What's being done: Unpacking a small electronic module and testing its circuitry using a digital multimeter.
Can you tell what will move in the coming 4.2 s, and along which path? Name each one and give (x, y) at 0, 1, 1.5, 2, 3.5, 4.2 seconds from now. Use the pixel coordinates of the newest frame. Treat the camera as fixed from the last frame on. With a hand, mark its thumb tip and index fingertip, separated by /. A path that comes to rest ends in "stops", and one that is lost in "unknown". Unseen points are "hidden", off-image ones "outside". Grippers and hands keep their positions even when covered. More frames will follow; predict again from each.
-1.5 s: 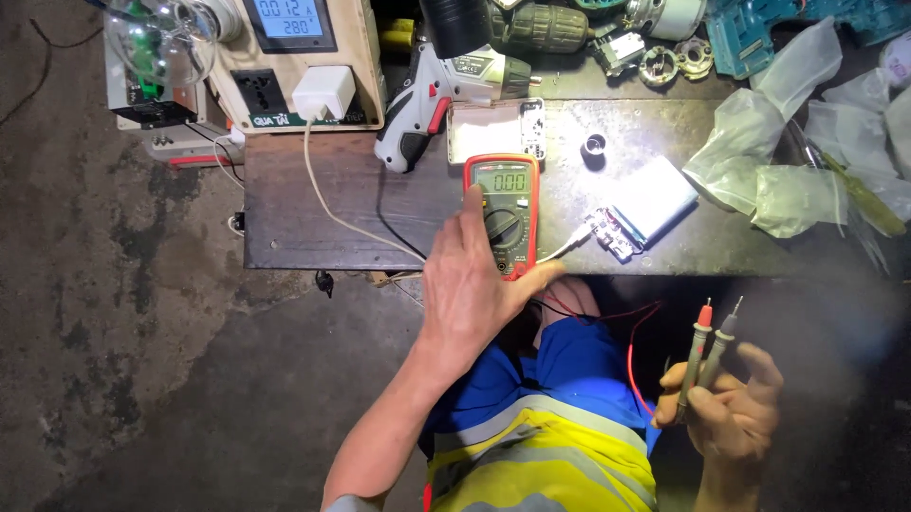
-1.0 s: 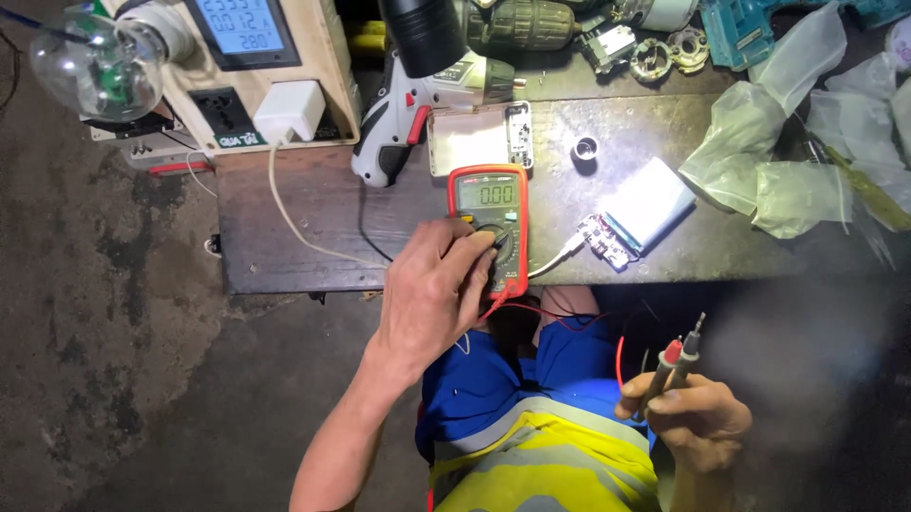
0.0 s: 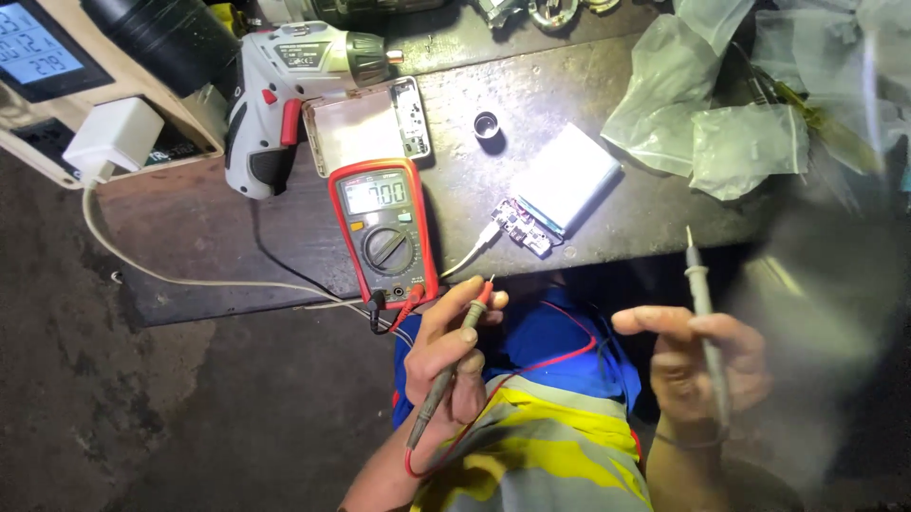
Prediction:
red-tipped multimeter probe: (450, 364) (468, 297) (479, 313) (480, 302) (470, 266) (471, 265)
black-tipped multimeter probe: (705, 321) (671, 254) (657, 262) (661, 262) (655, 263) (641, 267)
left hand: (467, 363)/(472, 339) (497, 263)/(487, 243) (508, 284)/(491, 265) (499, 278)/(485, 248) (502, 244)/(495, 226) (501, 242)/(494, 226)
right hand: (689, 336)/(675, 308) (632, 252)/(666, 248) (611, 257)/(642, 254) (623, 252)/(660, 249) (608, 255)/(636, 252) (592, 258)/(615, 258)

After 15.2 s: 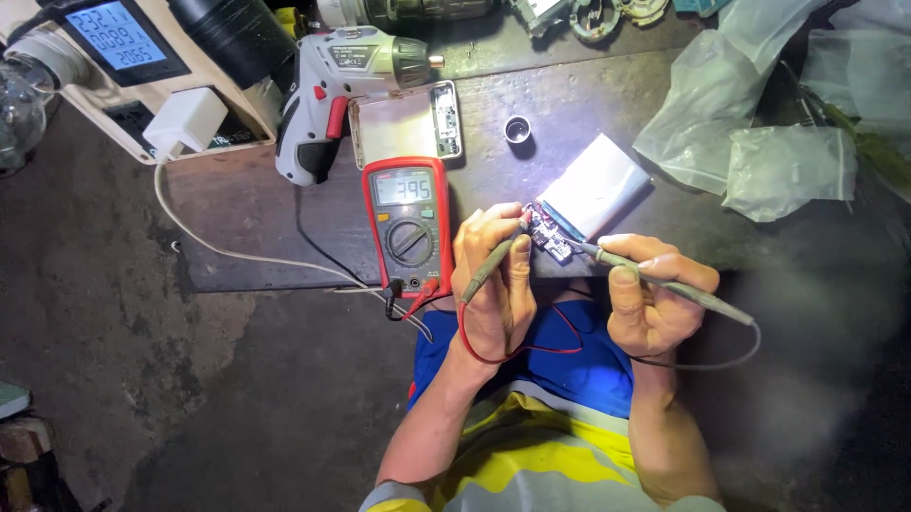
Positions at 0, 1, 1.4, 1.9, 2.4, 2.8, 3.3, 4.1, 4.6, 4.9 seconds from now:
right hand: (621, 264)/(643, 272) (630, 265)/(645, 275) (630, 269)/(658, 276) (632, 270)/(665, 272) (633, 268)/(663, 273) (638, 264)/(674, 269) (642, 261)/(673, 267) (637, 266)/(670, 268) (634, 263)/(665, 268) (635, 263)/(656, 275)

